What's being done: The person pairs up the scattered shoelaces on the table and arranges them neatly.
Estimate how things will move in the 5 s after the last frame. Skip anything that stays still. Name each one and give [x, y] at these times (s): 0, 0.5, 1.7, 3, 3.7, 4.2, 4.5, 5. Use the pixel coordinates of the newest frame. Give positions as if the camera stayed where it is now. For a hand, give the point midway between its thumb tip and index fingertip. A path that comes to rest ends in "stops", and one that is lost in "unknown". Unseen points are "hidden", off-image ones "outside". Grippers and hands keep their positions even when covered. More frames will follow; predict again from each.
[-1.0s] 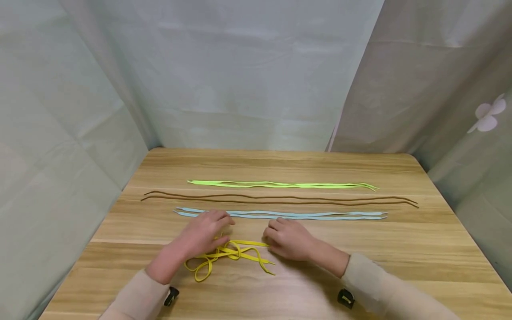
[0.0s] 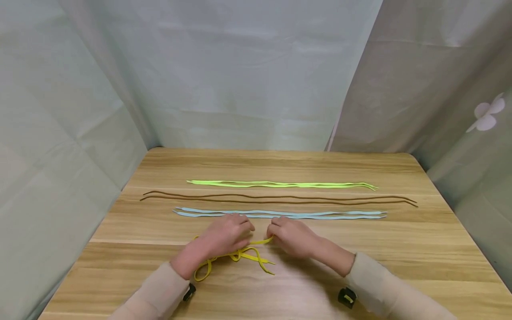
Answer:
yellow shoelace: [239, 252] [245, 251] [236, 232] [269, 225] [293, 221] [295, 219] [290, 221] [282, 226]
left hand: [243, 237] [243, 241] [222, 236] [206, 235] [196, 233] [173, 227] [164, 225] [162, 225]
right hand: [262, 237] [269, 228] [319, 217] [385, 212] [406, 212] [405, 218] [401, 221] [385, 225]

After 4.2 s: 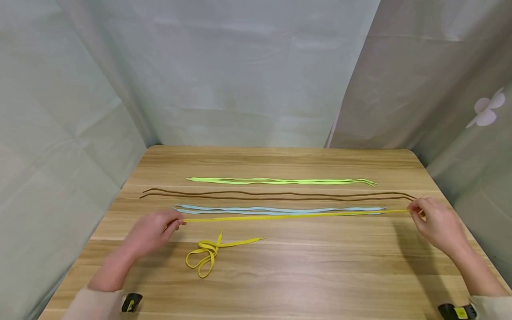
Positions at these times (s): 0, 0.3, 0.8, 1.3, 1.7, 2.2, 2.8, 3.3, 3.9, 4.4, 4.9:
yellow shoelace: [294, 216] [289, 217] [281, 222] [277, 224] [278, 224] [280, 224] [279, 223] [273, 223] stops
left hand: [173, 224] [164, 222] [162, 222] [161, 221] [163, 223] [166, 222] [165, 223] [175, 225] [195, 231] [208, 232] [217, 237]
right hand: [405, 214] [400, 217] [384, 221] [378, 224] [376, 224] [379, 225] [374, 224] [334, 221] [287, 232] [260, 238] [246, 241]

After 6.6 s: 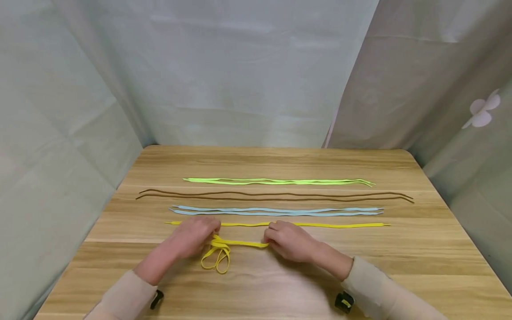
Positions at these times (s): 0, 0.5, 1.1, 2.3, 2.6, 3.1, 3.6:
yellow shoelace: [220, 252] [221, 252] [227, 243] [268, 233] [273, 231] [275, 229] [277, 229]
left hand: [202, 234] [190, 231] [167, 233] [154, 231] [159, 229] [161, 228] [163, 228]
right hand: [259, 244] [276, 238] [308, 233] [362, 230] [367, 231] [370, 230] [372, 230]

